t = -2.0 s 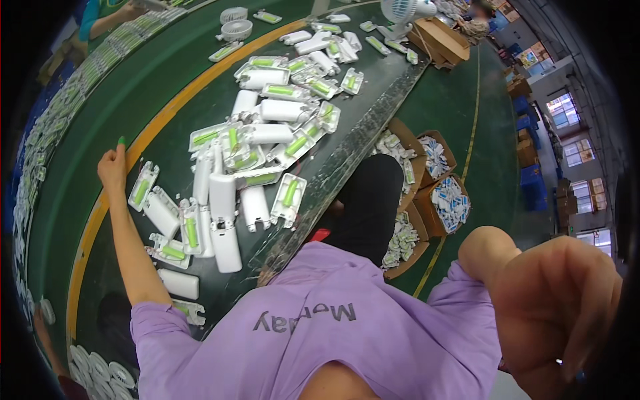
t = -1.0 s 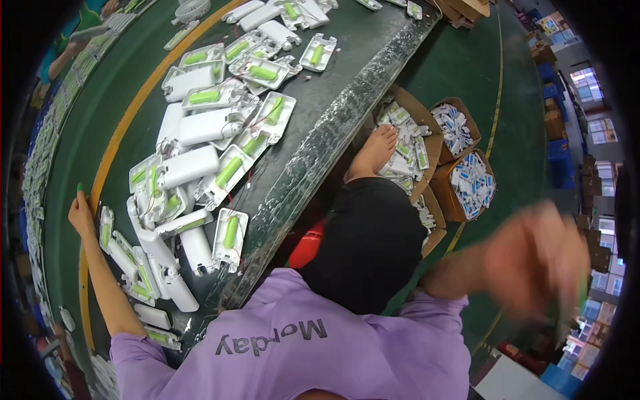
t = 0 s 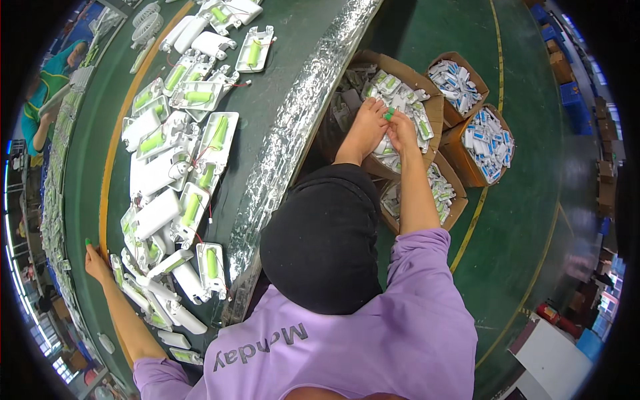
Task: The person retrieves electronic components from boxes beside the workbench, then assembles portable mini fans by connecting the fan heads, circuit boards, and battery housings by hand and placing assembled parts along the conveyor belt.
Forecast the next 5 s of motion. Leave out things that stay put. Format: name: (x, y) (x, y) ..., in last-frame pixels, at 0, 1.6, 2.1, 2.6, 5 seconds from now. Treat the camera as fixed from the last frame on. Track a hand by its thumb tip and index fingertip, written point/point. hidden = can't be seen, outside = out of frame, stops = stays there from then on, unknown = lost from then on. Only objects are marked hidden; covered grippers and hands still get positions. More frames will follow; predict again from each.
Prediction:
right hand: (388, 116)/(385, 109) (393, 123)/(393, 113) (396, 124)/(396, 116) (367, 110)/(367, 108) (378, 89)/(387, 103)

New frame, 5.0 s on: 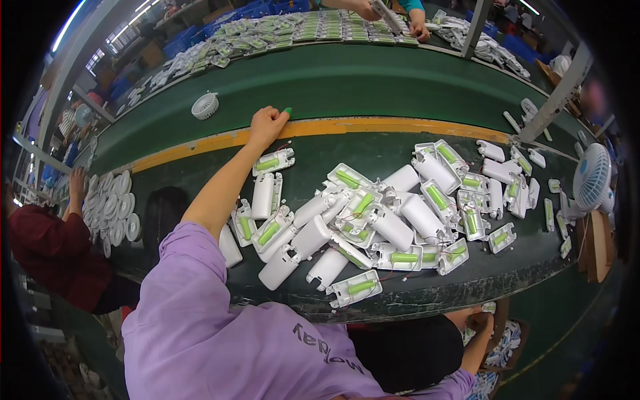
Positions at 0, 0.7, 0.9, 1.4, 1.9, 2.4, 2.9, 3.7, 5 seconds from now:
left hand: (289, 113)/(277, 124) (286, 102)/(275, 114) (285, 102)/(274, 115) (285, 99)/(276, 113) (280, 95)/(274, 107) (284, 98)/(277, 110) stops
right hand: (486, 310)/(478, 321) (459, 316)/(459, 319) (462, 316)/(461, 317) (462, 315)/(461, 317) (455, 311)/(453, 314) (462, 317)/(464, 318) (464, 319)/(466, 318) (465, 325)/(465, 323) (466, 332)/(467, 329)

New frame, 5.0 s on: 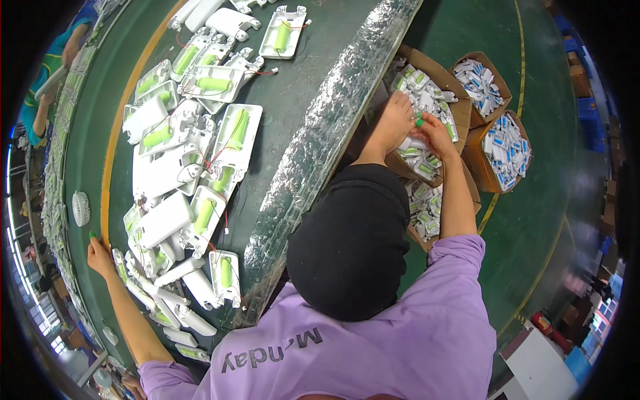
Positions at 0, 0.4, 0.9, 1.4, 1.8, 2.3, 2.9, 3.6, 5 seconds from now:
white round fan head with circuit board: (81, 208) (81, 208) (81, 208) (81, 208) (81, 208) (81, 208) (66, 149) (66, 261) (83, 253)
left hand: (89, 234)/(101, 241) (90, 235)/(100, 242) (91, 235)/(101, 239) (91, 234)/(100, 240) (91, 235)/(101, 240) (81, 210)/(85, 218) (96, 128)/(87, 128) (100, 202)/(97, 190) (104, 226)/(100, 211)
right hand: (419, 121)/(417, 116) (415, 127)/(414, 120) (414, 125)/(416, 117) (411, 126)/(413, 109) (412, 124)/(413, 110) (413, 119)/(414, 109) (413, 116)/(411, 108) (415, 113)/(419, 101) (414, 126)/(417, 107)

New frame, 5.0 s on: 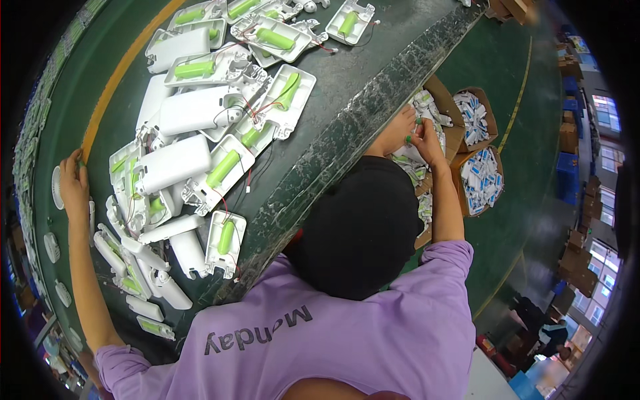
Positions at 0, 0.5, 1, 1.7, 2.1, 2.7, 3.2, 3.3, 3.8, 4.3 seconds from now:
right hand: (410, 138)/(417, 122) (411, 139)/(418, 122) (414, 139)/(420, 123) (413, 139)/(416, 123) (413, 139)/(418, 123) (412, 138)/(419, 125) (411, 139)/(419, 126) (412, 139)/(419, 126) (412, 127)/(425, 119) (412, 120)/(422, 117)

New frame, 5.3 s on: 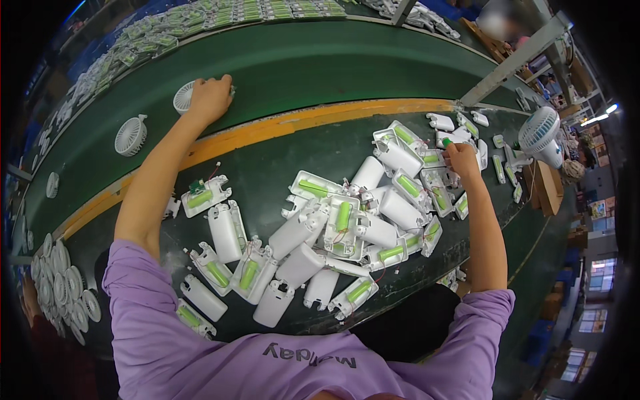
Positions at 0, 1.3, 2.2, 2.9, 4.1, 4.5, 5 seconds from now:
white round fan head with circuit board: (187, 97) (279, 216) (284, 235) (284, 246) (438, 88) stops
white round fan head with circuit board: (131, 136) (131, 136) (131, 136) (131, 136) (203, 98) (191, 113) (212, 120)
white housing with green battery: (455, 172) (363, 206) (342, 248) (339, 229) (457, 103) stops
white housing with green battery: hidden hidden hidden hidden (391, 144) (396, 145) (378, 157)
left hand: (223, 96)/(225, 82) (286, 159)/(297, 136) (308, 182)/(322, 175) (309, 195)/(324, 189) (247, 100)/(240, 83) (231, 116)/(233, 101) (263, 125)/(263, 112)
right hand: (445, 142)/(443, 147) (361, 146)/(356, 144) (360, 186)/(358, 173) (359, 191)/(357, 184) (393, 117)/(399, 101) (405, 147)/(403, 135) (399, 141)/(398, 137)

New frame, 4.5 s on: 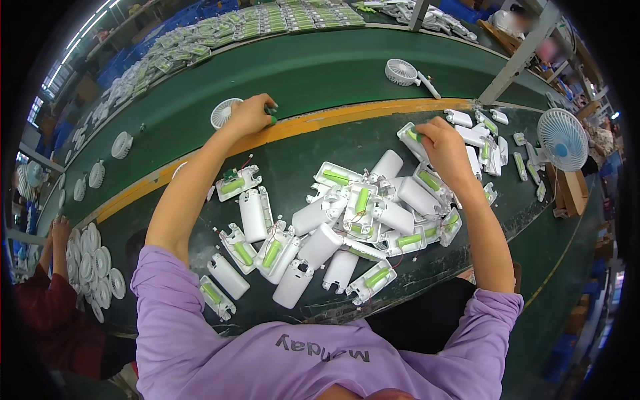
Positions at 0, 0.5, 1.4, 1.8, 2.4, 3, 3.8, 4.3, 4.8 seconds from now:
white round fan head with circuit board: (226, 114) (246, 117) (290, 120) (302, 126) hidden hidden (311, 192) (315, 186) (347, 95)
white round fan head with circuit board: (122, 145) (122, 145) (122, 145) (122, 145) (122, 145) (122, 145) (122, 145) (122, 145) (184, 105)
white housing with green battery: (413, 140) (398, 153) (397, 132) (377, 147) (355, 169) (359, 168) (364, 173) (355, 172) (371, 77)
left hand: (263, 117)/(265, 104) (291, 122)/(291, 111) (331, 156)/(334, 133) (335, 151)/(341, 132) (324, 144)/(337, 121) (333, 145)/(336, 136) (331, 154)/(340, 153) (327, 153)/(335, 150) (216, 105)/(211, 89)
right hand: (422, 141)/(419, 131) (417, 137)/(416, 134) (372, 149)/(370, 138) (373, 134)/(369, 131) (356, 139)/(348, 138) (358, 139)/(354, 137) (362, 145)/(365, 145) (354, 146)/(357, 148) (393, 65)/(388, 65)

